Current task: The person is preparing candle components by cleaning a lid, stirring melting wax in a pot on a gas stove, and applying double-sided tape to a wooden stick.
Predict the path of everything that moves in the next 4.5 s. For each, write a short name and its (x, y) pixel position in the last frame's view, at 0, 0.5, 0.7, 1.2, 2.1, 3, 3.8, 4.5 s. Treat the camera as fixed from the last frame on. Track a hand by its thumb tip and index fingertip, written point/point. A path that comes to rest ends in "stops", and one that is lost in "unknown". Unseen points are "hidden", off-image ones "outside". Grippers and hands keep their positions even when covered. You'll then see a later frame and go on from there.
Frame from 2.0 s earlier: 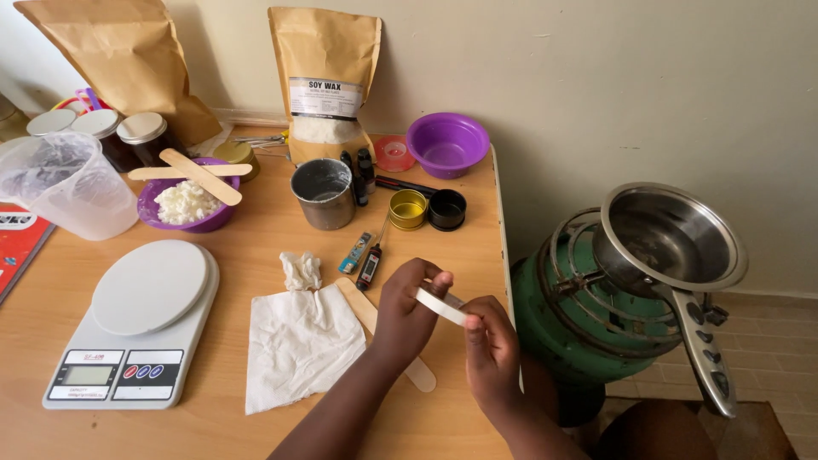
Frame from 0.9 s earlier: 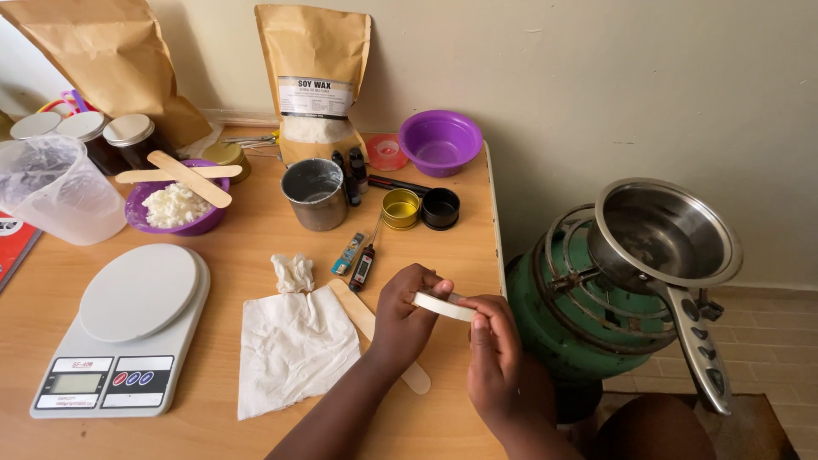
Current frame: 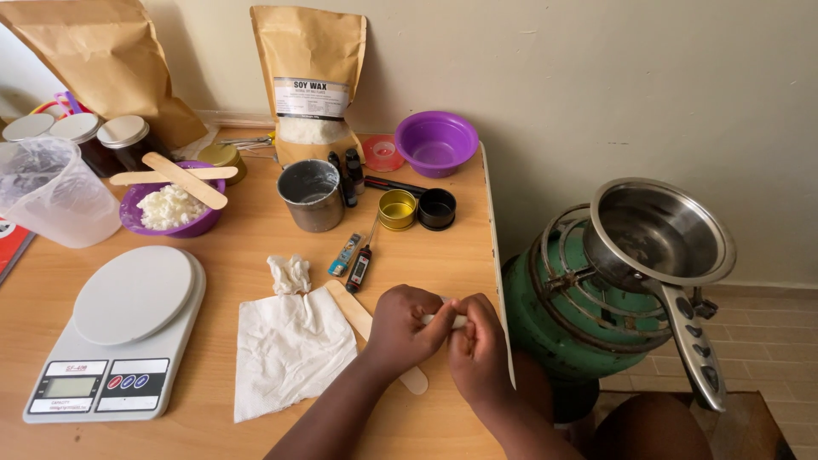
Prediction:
roll of white tape: (447, 321) (447, 317) (449, 318) (440, 298) (443, 302) (437, 272) (456, 277) (459, 310)
left hand: (452, 302)/(418, 328) (450, 294)/(413, 321) (449, 292)/(412, 319) (420, 274)/(401, 317) (430, 281)/(401, 313) (464, 304)/(468, 288) (455, 294)/(476, 291) (455, 315)/(468, 309)
right hand: (469, 328)/(451, 318) (459, 331)/(450, 323) (467, 326)/(453, 323) (447, 310)/(447, 300) (452, 315)/(449, 317) (459, 317)/(462, 289) (452, 318)/(456, 311) (490, 318)/(475, 299)

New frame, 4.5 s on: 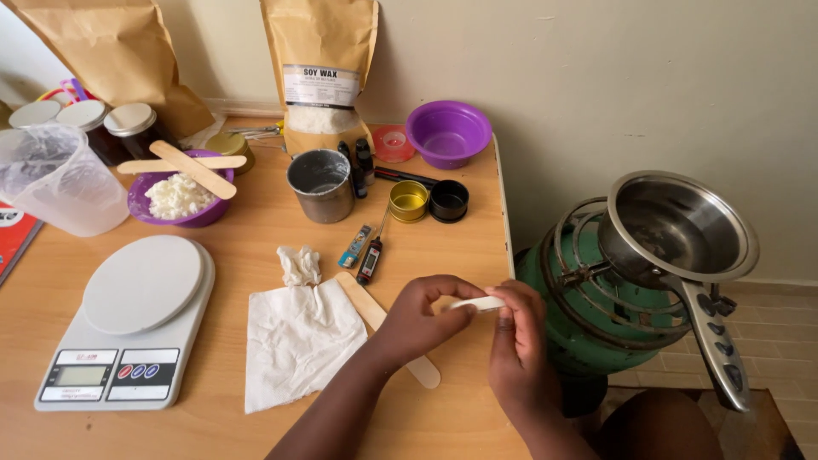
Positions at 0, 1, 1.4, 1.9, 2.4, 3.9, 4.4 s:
roll of white tape: (477, 304) (467, 321) (467, 320) (466, 321) (488, 296) (469, 276) (473, 286)
left hand: (472, 308)/(485, 302) (456, 317)/(460, 341) (451, 327)/(454, 335) (458, 325)/(460, 340) (489, 331)/(512, 318) (475, 293)/(498, 286) (486, 316)/(506, 291)
right hand: (508, 313)/(493, 293) (489, 314)/(471, 306) (490, 310)/(472, 304) (491, 310)/(473, 305) (516, 310)/(520, 280) (485, 320)/(489, 291) (493, 330)/(498, 303)

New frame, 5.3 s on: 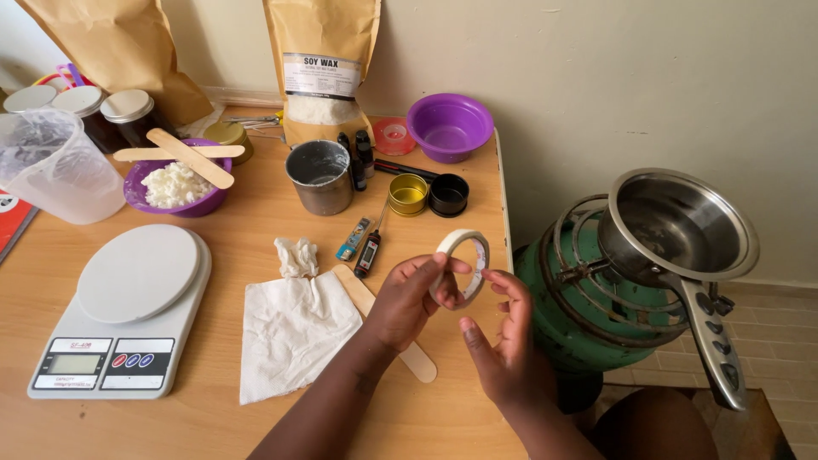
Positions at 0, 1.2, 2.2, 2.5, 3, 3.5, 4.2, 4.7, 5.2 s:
roll of white tape: (461, 267) (454, 261) (426, 268) (431, 272) (440, 283) (446, 284) (450, 291) (455, 294) (459, 298)
flat wooden stick: (371, 308) (371, 308) (505, 351) (530, 353) (555, 282) (522, 253) (500, 236) (517, 241) (507, 248)
left hand: (442, 256)/(470, 269) (452, 268)/(461, 267) (407, 241)/(440, 265) (414, 248)/(448, 281) (396, 266)/(454, 316) (407, 266)/(454, 327) (419, 273)/(459, 335) (421, 270)/(459, 337) (426, 270)/(459, 338)
right hand: (467, 325)/(492, 278) (466, 314)/(469, 292) (532, 369)/(516, 367) (586, 370)/(580, 380) (556, 320)/(549, 317) (481, 281)/(464, 280) (465, 282)/(457, 302) (474, 284)/(466, 296) (483, 283)/(473, 290)

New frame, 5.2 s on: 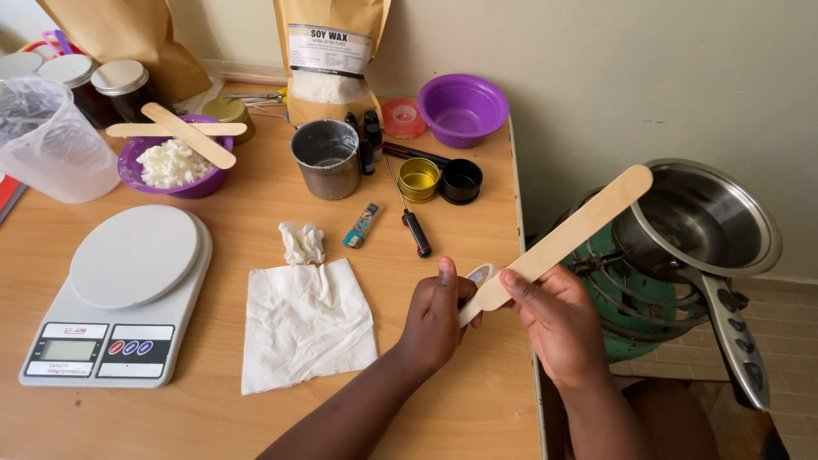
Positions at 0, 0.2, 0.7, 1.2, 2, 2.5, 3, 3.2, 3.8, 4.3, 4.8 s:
roll of white tape: (478, 289) (473, 288) (473, 290) (470, 285) (472, 289) (473, 289) (473, 289) (472, 287) (415, 251) (443, 270) (443, 273)
flat wooden stick: (564, 238) (569, 235) (565, 237) (569, 242) (567, 239) (569, 251) (559, 258) (568, 255) (465, 318) (470, 347) (470, 347)
left hand: (445, 258)/(476, 330) (449, 260)/(477, 328) (444, 252)/(472, 328) (439, 248)/(467, 321) (453, 256)/(468, 329) (453, 256)/(470, 328) (455, 256)/(470, 328) (457, 258)/(471, 325) (367, 242)/(434, 281) (437, 287)/(441, 317) (450, 283)/(444, 316)
right hand: (505, 273)/(493, 280) (496, 273)/(490, 292) (499, 275)/(496, 281) (500, 276)/(499, 269) (493, 285)/(485, 286) (503, 278)/(499, 278) (506, 275)/(502, 282) (499, 278)/(498, 278) (470, 352)/(471, 350) (468, 305)/(468, 293) (469, 306)/(471, 309)

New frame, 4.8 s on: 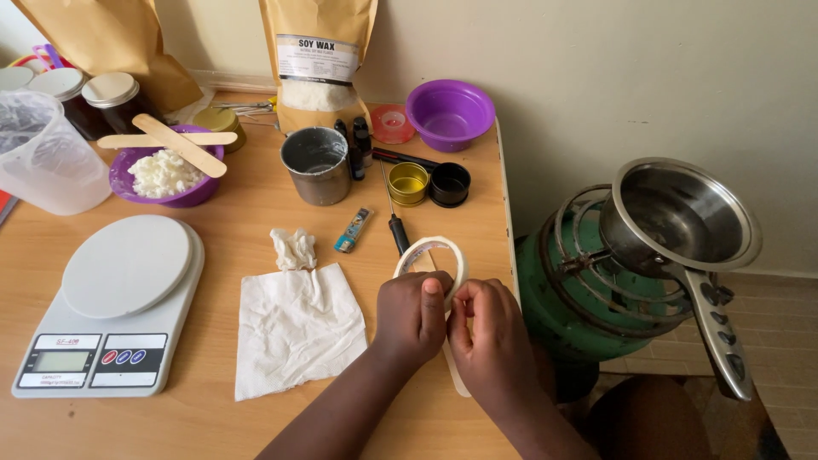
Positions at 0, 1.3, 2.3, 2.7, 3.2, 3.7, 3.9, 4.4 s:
roll of white tape: (431, 272) (460, 274) (467, 282) (468, 280) (473, 289) stops
left hand: (437, 282)/(433, 314) (468, 290)/(453, 311) (493, 311)/(454, 323) (489, 310)/(450, 320) (488, 321)/(453, 327) (481, 314)/(449, 324) stops
right hand: (458, 304)/(459, 307) (495, 292)/(494, 287) (535, 300)/(530, 300) (539, 307)/(536, 302) (511, 311)/(507, 306) (509, 323)/(504, 315) (506, 328)/(503, 322) (507, 334)/(503, 333)

